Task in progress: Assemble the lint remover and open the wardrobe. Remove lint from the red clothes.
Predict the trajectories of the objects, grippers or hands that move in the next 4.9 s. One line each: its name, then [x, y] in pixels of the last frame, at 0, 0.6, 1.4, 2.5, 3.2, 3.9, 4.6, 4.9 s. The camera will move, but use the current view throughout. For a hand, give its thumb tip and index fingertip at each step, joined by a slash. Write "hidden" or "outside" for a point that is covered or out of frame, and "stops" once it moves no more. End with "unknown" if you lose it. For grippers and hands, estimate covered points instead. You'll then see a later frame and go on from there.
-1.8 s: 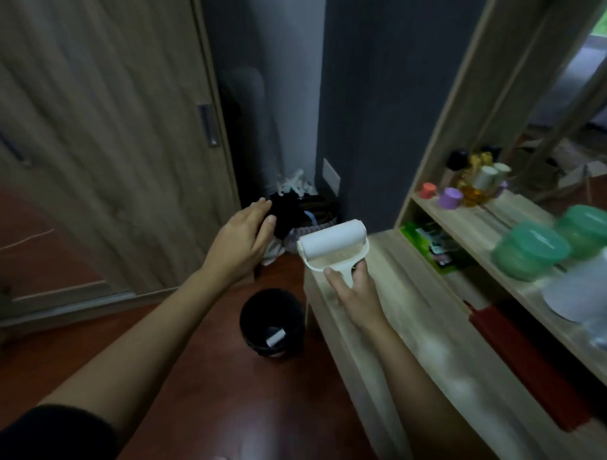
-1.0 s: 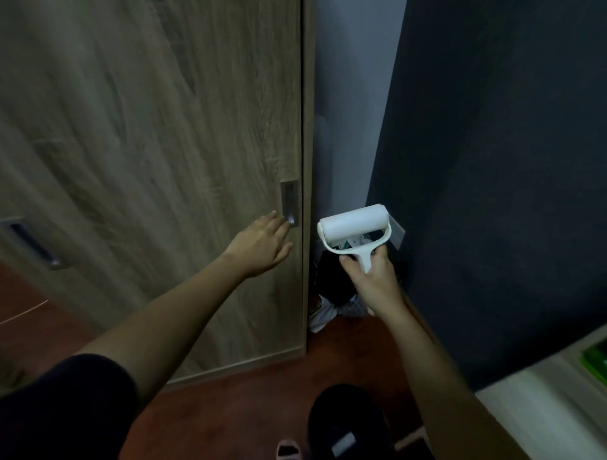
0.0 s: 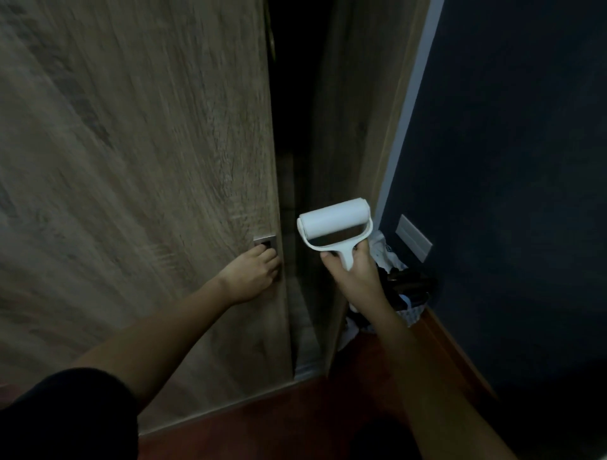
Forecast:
white lint roller: [336, 227] [213, 245] [178, 257] [100, 118] [96, 124] [84, 222] [29, 43] [114, 219]
wooden sliding wardrobe door: [152, 199] outside outside outside stops
red polo shirt with white trim: hidden [165, 170] [165, 170] [98, 175] [69, 154] [74, 146] [56, 149] [65, 136]
left hand: [266, 273]/[254, 273] [89, 330]/[78, 332] [16, 339]/[33, 325] outside outside outside outside outside
right hand: [323, 253]/[343, 231] [201, 279]/[221, 260] [163, 291]/[188, 274] [125, 133]/[131, 160] [121, 149]/[131, 156] [98, 225]/[106, 234] [58, 86]/[69, 101] [123, 235]/[140, 244]

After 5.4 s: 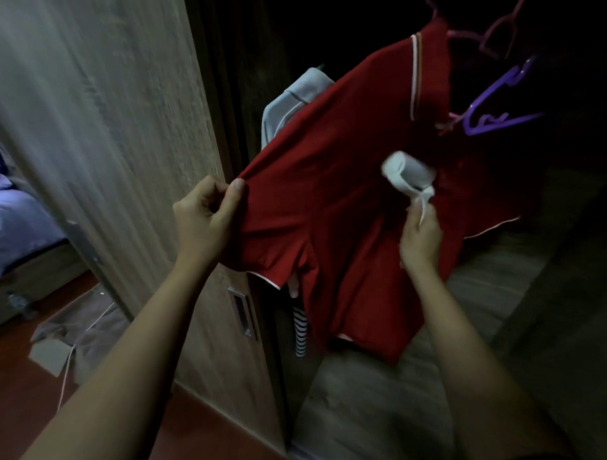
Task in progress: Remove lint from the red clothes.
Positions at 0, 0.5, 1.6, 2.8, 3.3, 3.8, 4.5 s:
white lint roller: [410, 176] [396, 213] [377, 199] [381, 134] [340, 309] [385, 206] [483, 281]
red polo shirt with white trim: [360, 199] [360, 196] [347, 202] [344, 204] [359, 200] [349, 195] [419, 227]
left hand: [236, 180]/[229, 204] [236, 181]/[232, 204] [236, 181]/[231, 201] [237, 182]/[230, 201] [239, 182]/[230, 204] [239, 181]/[233, 203] [359, 295]/[354, 284]
right hand: [421, 202]/[414, 205] [416, 224]/[408, 232] [388, 222]/[381, 227] [386, 167]/[379, 178] [356, 290]/[356, 295] [391, 230]/[389, 237] [499, 320]/[487, 329]

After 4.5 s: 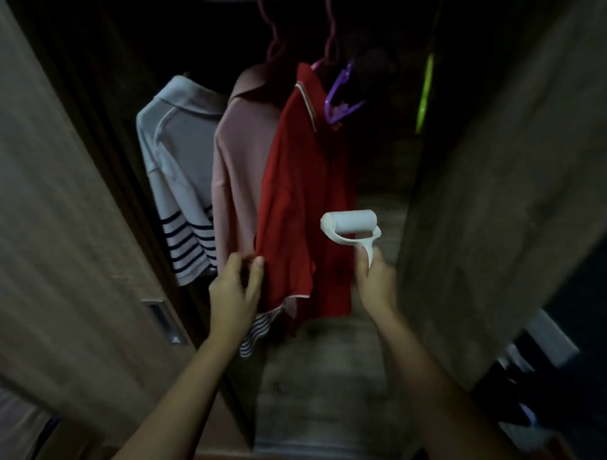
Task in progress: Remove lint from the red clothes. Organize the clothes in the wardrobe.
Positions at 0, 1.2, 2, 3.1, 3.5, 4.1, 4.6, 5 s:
red polo shirt with white trim: [302, 199] hidden hidden [357, 80] stops

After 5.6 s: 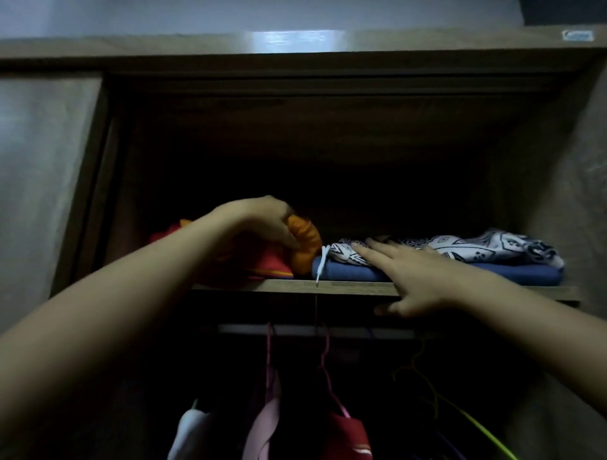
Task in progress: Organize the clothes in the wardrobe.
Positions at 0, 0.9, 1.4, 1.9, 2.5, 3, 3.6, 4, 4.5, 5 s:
left hand: [298, 237]/[288, 221] [194, 336]/[167, 302] outside outside outside outside outside outside outside outside
right hand: [373, 311]/[350, 238] outside/[262, 388] outside outside outside unknown

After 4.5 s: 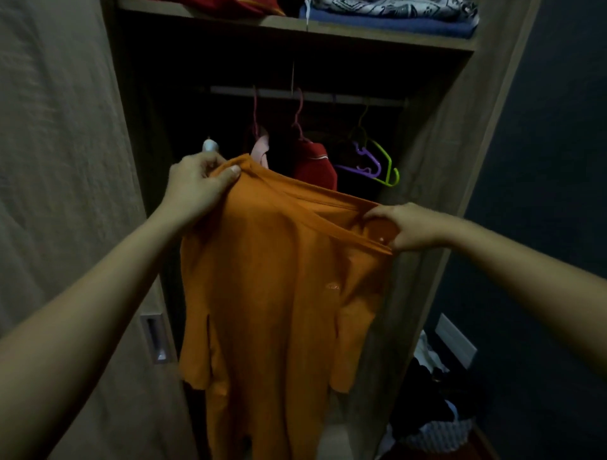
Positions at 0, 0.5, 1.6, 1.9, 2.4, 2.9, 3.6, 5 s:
orange T-shirt: [275, 304] [385, 303] [397, 281] [379, 279] [347, 305] [373, 307] [353, 340] [285, 329]
purple plastic hanger: [363, 161] [362, 160] [344, 161] [315, 180] [276, 218] [294, 214] [300, 192] [299, 196]
left hand: [239, 166]/[236, 172] [352, 158]/[355, 163] [362, 183]/[341, 154] [280, 201]/[286, 184] [220, 231]/[230, 217] [236, 227]/[252, 215] [269, 312]/[274, 306] [216, 215]/[225, 224]
right hand: [383, 248]/[361, 217] [416, 220]/[405, 194] [412, 217]/[405, 190] [396, 203]/[392, 177] [368, 196]/[368, 183] [332, 198]/[332, 195] [328, 158]/[328, 146] [372, 209]/[370, 225]

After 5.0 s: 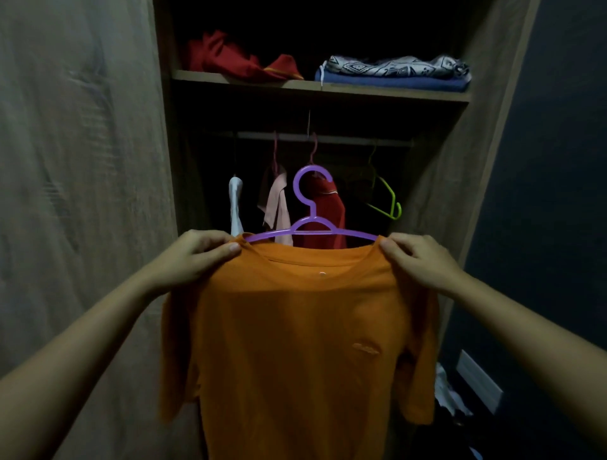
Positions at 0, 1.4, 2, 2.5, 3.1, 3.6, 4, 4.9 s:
red polo shirt with white trim: [325, 211] [325, 246] [314, 242] [323, 183] stops
orange T-shirt: [299, 346] [361, 239] [352, 245] [359, 191] stops
purple plastic hanger: [313, 228] [352, 171] [350, 162] hidden hidden hidden hidden hidden
red shirt with yellow trim: [237, 60] [237, 60] [237, 60] [231, 58] [258, 68] [275, 62] [256, 167] [261, 311]
left hand: [244, 243]/[249, 251] [320, 192]/[304, 181] [321, 198]/[314, 189] [286, 42]/[269, 33] [286, 81]/[277, 28] [258, 92]/[260, 58] [245, 149]/[248, 125] [218, 213]/[240, 205]
right hand: [378, 240]/[377, 254] [353, 191]/[340, 178] [344, 180]/[340, 181] [341, 123]/[342, 80] [336, 124]/[341, 73] [314, 103]/[333, 41] [301, 164]/[296, 108] [342, 213]/[326, 209]

